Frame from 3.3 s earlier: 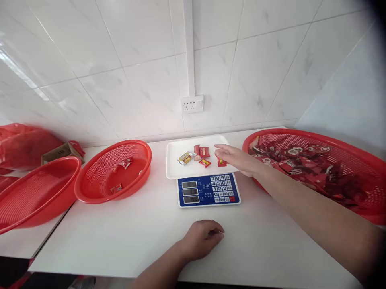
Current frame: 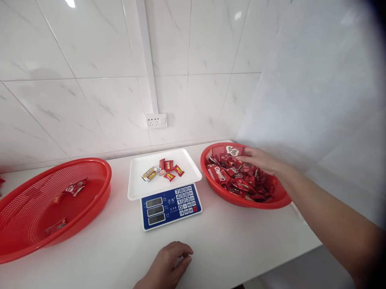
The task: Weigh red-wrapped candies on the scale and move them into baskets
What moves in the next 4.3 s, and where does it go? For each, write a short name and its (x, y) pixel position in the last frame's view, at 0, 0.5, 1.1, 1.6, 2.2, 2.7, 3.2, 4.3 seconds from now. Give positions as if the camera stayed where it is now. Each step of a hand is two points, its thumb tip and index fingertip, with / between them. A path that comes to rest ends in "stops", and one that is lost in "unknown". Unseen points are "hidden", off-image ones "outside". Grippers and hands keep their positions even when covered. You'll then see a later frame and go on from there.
orange-red wrapped candy: hidden hidden (204, 186) (160, 180) stops
left hand: (189, 256)/(193, 255) (201, 263)/(207, 259) (194, 268)/(200, 264) (181, 270)/(186, 264) (188, 263)/(193, 257) (187, 253)/(192, 249) (141, 215)/(131, 204) (149, 222)/(148, 221)

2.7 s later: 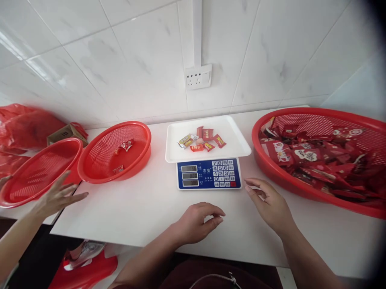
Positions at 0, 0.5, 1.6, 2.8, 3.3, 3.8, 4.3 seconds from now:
red plastic basket: (41, 172) (41, 172) (41, 172) (95, 162) (126, 146) stops
left hand: (221, 219)/(227, 218) (177, 176)/(168, 164) (184, 183)/(182, 182) (137, 163)/(130, 155) (193, 149)/(190, 136) (192, 147)/(197, 139) (188, 141)/(189, 136)
right hand: (246, 186)/(244, 179) (239, 180)/(242, 167) (289, 134)/(290, 131) (236, 195)/(231, 188) (238, 188)/(230, 185) (236, 190)/(228, 187) (235, 192)/(228, 188)

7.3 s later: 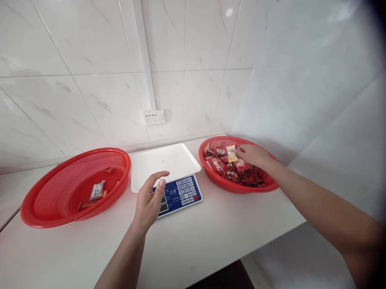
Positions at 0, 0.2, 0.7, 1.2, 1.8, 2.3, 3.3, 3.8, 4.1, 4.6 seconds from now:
dark red packet with white logo: hidden hidden (216, 145) (177, 159) (163, 159) (179, 163) stops
bunch of red candy packets: hidden hidden hidden (164, 178) (156, 182) (134, 172) (138, 173) (135, 174) (124, 175) (162, 184)
red candy packet: hidden hidden hidden hidden hidden hidden (250, 160) (245, 162) (186, 165) (182, 167)
left hand: (164, 179)/(168, 174) (160, 179)/(166, 175) (165, 180)/(169, 176) (162, 174)/(163, 169) (154, 174)/(156, 170) (135, 167)/(135, 167) (140, 167)/(141, 166) (136, 169)/(137, 167) (124, 170)/(126, 167) (166, 190)/(166, 174)
right hand: (234, 151)/(237, 152) (218, 160)/(218, 149) (218, 148)/(219, 140) (169, 163)/(168, 155) (161, 159)/(159, 158) (197, 156)/(196, 144) (243, 145)/(241, 144) (229, 142)/(230, 140) (178, 139)/(176, 141) (172, 183)/(164, 179)

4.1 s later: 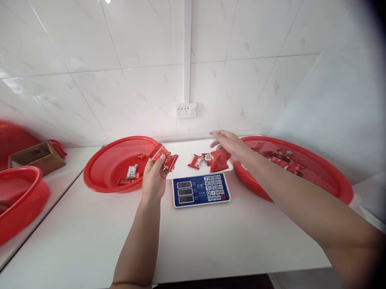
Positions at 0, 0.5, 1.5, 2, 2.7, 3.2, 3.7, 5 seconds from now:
bunch of red candy packets: (163, 159) (196, 174) (195, 163) stops
red candy packet: (219, 160) (216, 161) (211, 162) stops
small red candy with white label: hidden hidden hidden hidden (300, 166) (217, 147) (206, 152) (231, 152)
left hand: (164, 154)/(164, 153) (200, 180)/(200, 165) (127, 161)/(127, 149) (129, 160)/(131, 148) (142, 159)/(140, 147) (138, 160)/(135, 148) (140, 158)/(138, 147) (142, 160)/(143, 147)
right hand: (213, 132)/(210, 134) (206, 175)/(196, 169) unknown

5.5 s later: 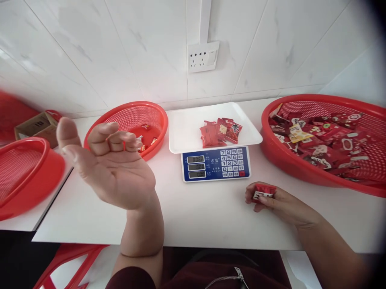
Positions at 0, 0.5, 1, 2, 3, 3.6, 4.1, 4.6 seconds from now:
small red candy with white label: (264, 193) (261, 190) (261, 195) (376, 185) hidden hidden hidden hidden
yellow wrapped candy: (299, 134) (299, 134) (299, 134) (299, 134) (298, 108) (214, 121) stops
left hand: (66, 149)/(81, 119) (176, 129)/(176, 120) (217, 139)/(217, 125) (308, 189)/(310, 168) (244, 192)/(243, 186) (201, 191)/(201, 186) (186, 146)/(186, 131) (209, 136)/(210, 124)
right hand: (256, 194)/(247, 190) (257, 193)/(244, 184) (256, 201)/(239, 189) (366, 184)/(340, 161) (312, 105)/(301, 112) (260, 172)/(249, 169) (255, 189)/(246, 187) (253, 191)/(244, 188)

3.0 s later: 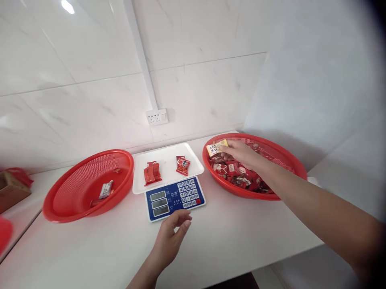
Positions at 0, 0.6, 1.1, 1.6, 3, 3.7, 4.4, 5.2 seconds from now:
red plastic basket: (4, 234) (4, 234) (4, 234) (4, 234) outside outside stops
red plastic basket: (89, 185) (89, 185) (89, 185) (89, 185) (89, 185) (58, 180) (31, 202) outside
yellow wrapped candy: (217, 148) (167, 163) stops
left hand: (189, 220)/(191, 214) (157, 228)/(160, 223) (145, 187)/(144, 174) (164, 175)/(166, 165) outside (91, 192)/(82, 183) (61, 212)/(51, 213) (72, 233)/(54, 219)
right hand: (219, 147)/(218, 151) (197, 199)/(195, 198) (202, 215)/(202, 215) stops

